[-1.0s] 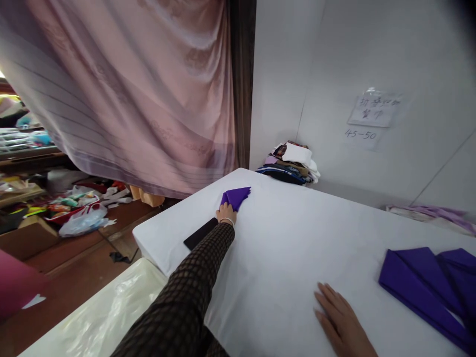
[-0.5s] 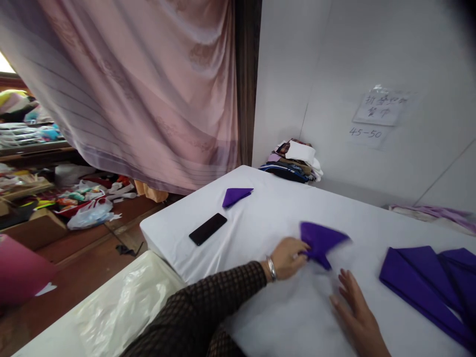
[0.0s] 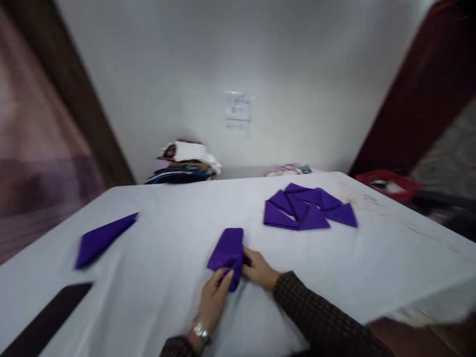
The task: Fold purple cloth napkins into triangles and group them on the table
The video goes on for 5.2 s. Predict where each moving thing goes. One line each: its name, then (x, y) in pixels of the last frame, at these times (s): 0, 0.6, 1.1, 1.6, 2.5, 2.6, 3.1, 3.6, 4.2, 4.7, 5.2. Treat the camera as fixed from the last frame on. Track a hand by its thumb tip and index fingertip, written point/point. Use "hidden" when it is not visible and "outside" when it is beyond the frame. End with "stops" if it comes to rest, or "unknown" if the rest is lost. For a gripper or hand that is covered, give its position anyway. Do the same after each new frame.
purple cloth napkin: (228, 254) (229, 252) (232, 255) (215, 262) (226, 268) (228, 268) (235, 253) (232, 263) (235, 269) (222, 284) (228, 245)
left hand: (233, 270)/(234, 269) (230, 270)/(231, 266) (213, 264)/(214, 262) unknown
right hand: (238, 265)/(231, 252) (237, 266)/(236, 262) (256, 241)/(249, 240) (261, 236)/(252, 233) (267, 235)/(264, 231) (269, 233)/(265, 228) (293, 209)/(294, 200) (285, 225)/(285, 215) (292, 238)/(295, 221) (295, 240)/(294, 228) (281, 215)/(288, 221)

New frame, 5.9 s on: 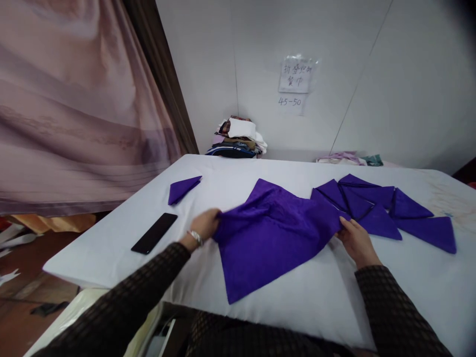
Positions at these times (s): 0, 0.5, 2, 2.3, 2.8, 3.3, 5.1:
purple cloth napkin: (271, 233) (271, 232) (253, 251) (250, 238) (255, 220) (252, 219) (258, 233)
left hand: (217, 217)/(219, 212) (249, 311)/(252, 285) (165, 277)/(175, 271) (182, 233)/(187, 226) (214, 194)/(212, 194) (211, 198)/(207, 194) (213, 204)/(210, 205)
right hand: (338, 219)/(339, 219) (356, 234)/(357, 232) (347, 287)/(347, 298) (334, 243)/(334, 246) (302, 204)/(303, 203) (299, 199)/(297, 196) (284, 266)/(278, 250)

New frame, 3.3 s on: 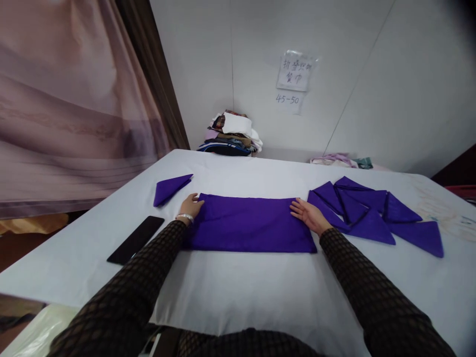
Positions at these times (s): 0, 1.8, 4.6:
purple cloth napkin: (248, 224) (254, 238) (242, 233)
left hand: (203, 200)/(199, 195) (205, 206)/(202, 208) (199, 202)/(195, 205)
right hand: (299, 203)/(296, 200) (281, 274)/(275, 256) (292, 207)/(290, 208)

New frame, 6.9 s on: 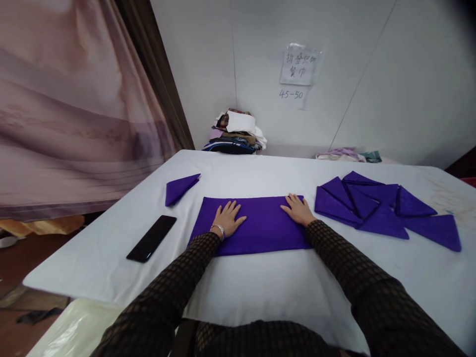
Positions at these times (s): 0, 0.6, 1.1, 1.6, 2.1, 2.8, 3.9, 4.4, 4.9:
right hand: (281, 206)/(285, 197) (274, 245)/(269, 226) (291, 245)/(288, 223) (289, 262)/(282, 239) (306, 262)/(301, 239) (243, 236)/(245, 217) (289, 214)/(292, 204) (245, 258)/(245, 234) (308, 254)/(305, 233)

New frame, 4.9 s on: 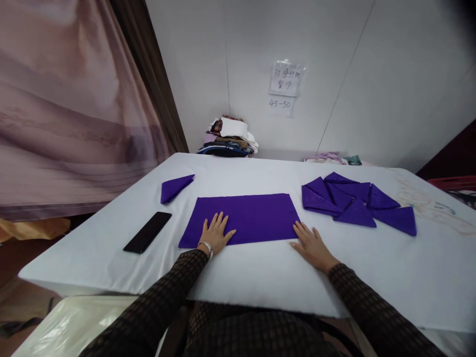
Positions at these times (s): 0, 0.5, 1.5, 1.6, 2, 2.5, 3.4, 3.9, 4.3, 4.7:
right hand: (291, 243)/(290, 226) (297, 245)/(296, 229) (301, 250)/(300, 227) (286, 244)/(284, 223) (234, 222)/(236, 208) (271, 204)/(276, 195) (247, 221)/(249, 208) (245, 225)/(247, 211) (246, 224)/(246, 210) (243, 241)/(241, 222)

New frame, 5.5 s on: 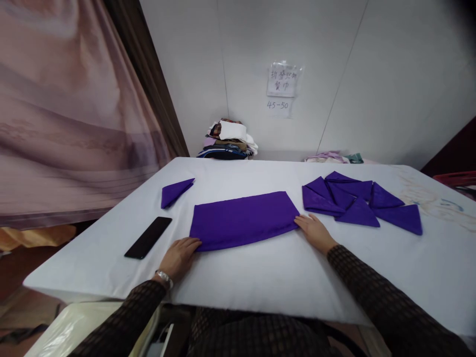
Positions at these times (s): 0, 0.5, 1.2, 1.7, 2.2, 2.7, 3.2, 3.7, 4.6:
purple cloth napkin: (242, 220) (251, 223) (257, 232) (270, 227) stops
left hand: (194, 253)/(205, 245) (208, 263)/(218, 258) (218, 217)/(225, 223) (242, 215)/(239, 216) (242, 219)/(243, 213) (245, 217)/(246, 211) (243, 217)/(244, 212) (242, 219)/(244, 212) (278, 245)/(278, 229)
right hand: (304, 226)/(293, 220) (257, 262)/(247, 240) (255, 247)/(252, 244) (288, 224)/(288, 221) (295, 224)/(295, 221) (301, 222)/(303, 221) (309, 219)/(310, 218) (286, 229)/(284, 217) (288, 232)/(286, 218)

